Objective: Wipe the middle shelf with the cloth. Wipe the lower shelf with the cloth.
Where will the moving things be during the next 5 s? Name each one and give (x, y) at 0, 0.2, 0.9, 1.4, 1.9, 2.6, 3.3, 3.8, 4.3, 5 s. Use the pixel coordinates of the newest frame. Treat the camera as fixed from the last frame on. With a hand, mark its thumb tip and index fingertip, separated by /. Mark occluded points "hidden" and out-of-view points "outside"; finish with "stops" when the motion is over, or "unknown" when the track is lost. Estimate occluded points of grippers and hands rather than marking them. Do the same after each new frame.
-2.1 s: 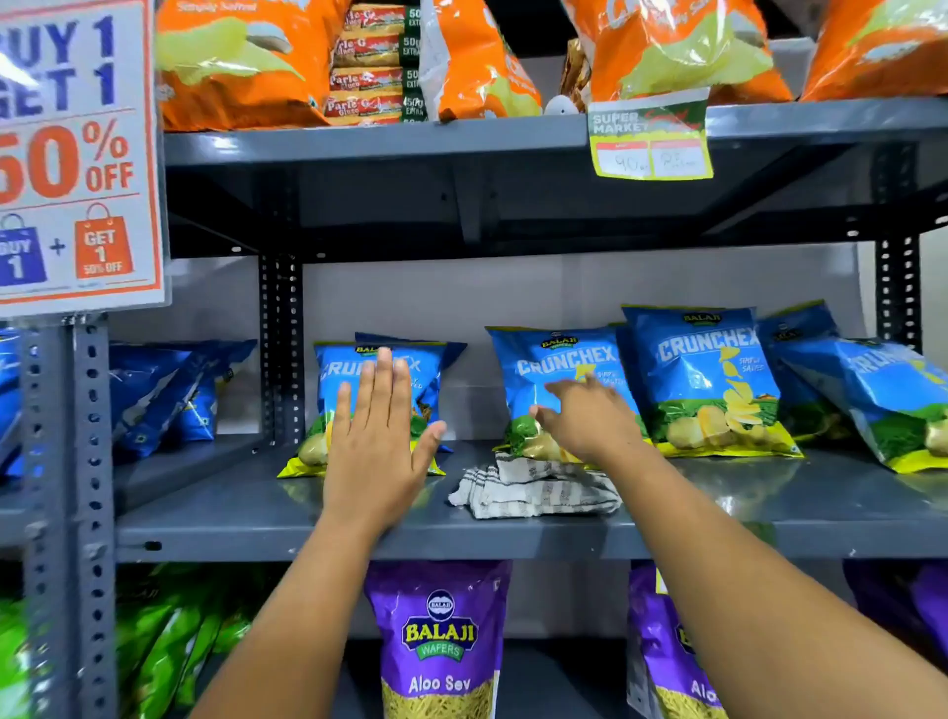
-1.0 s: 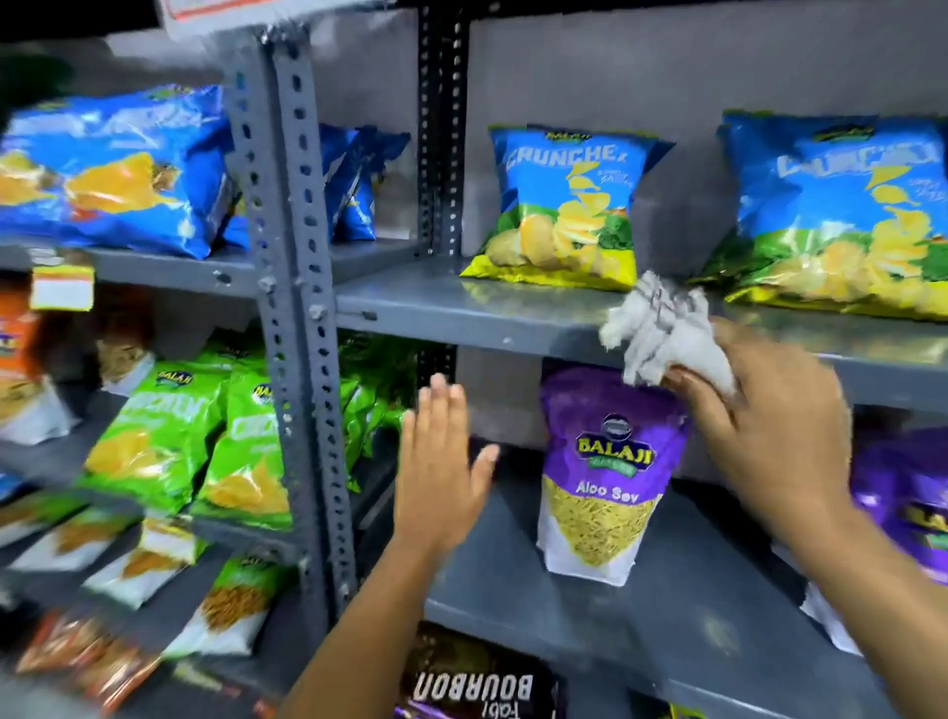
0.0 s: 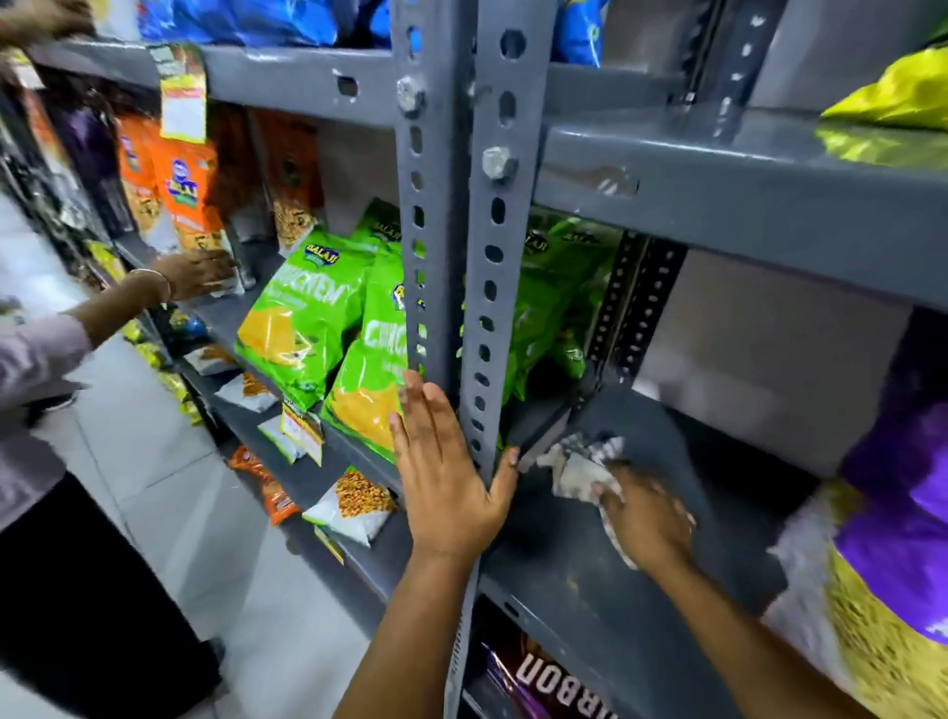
white and grey checked cloth: (595, 477) (678, 432) (599, 511) (546, 588) (650, 667) outside outside outside outside outside
left hand: (511, 440)/(424, 380) (503, 436)/(427, 377) (498, 444)/(423, 380) (506, 448)/(436, 379) (552, 603)/(505, 525) (735, 656)/(691, 582) (741, 664)/(676, 605) (733, 655)/(692, 585) (731, 655)/(688, 584) (725, 655)/(683, 586)
right hand: (601, 487)/(610, 466) (674, 455)/(681, 450) (602, 510)/(590, 486) (555, 578)/(533, 548) (693, 676)/(648, 632) outside outside outside outside outside

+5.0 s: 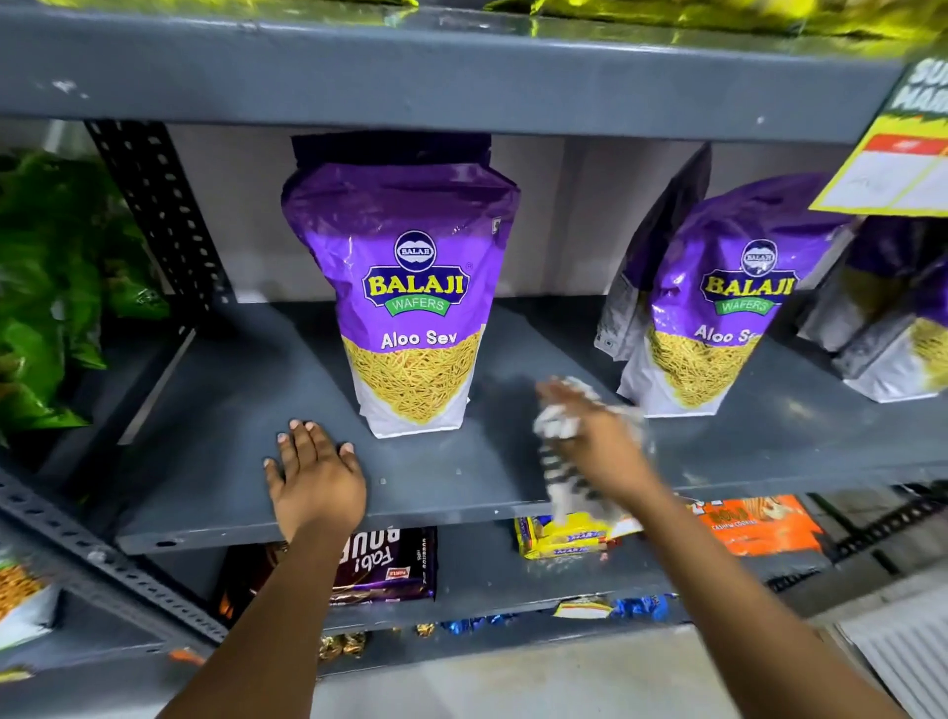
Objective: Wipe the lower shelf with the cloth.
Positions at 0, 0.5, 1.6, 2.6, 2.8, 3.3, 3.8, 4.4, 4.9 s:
white and grey checked cloth: (578, 445) (557, 432) (747, 445) (751, 344) (781, 395) (760, 439) (902, 448) outside outside
left hand: (339, 445)/(304, 424) (340, 444)/(304, 422) (604, 423)/(565, 402) (613, 423)/(568, 405) (604, 425)/(569, 403) (602, 428)/(569, 407) (601, 430)/(568, 408) (603, 428)/(569, 405) (657, 415)/(599, 439)
right hand: (562, 429)/(542, 390) (544, 464)/(518, 422) (744, 496)/(703, 450) (732, 366)/(713, 341) (778, 416)/(750, 396) (777, 463)/(744, 418) (901, 476)/(896, 431) outside/(943, 441) outside

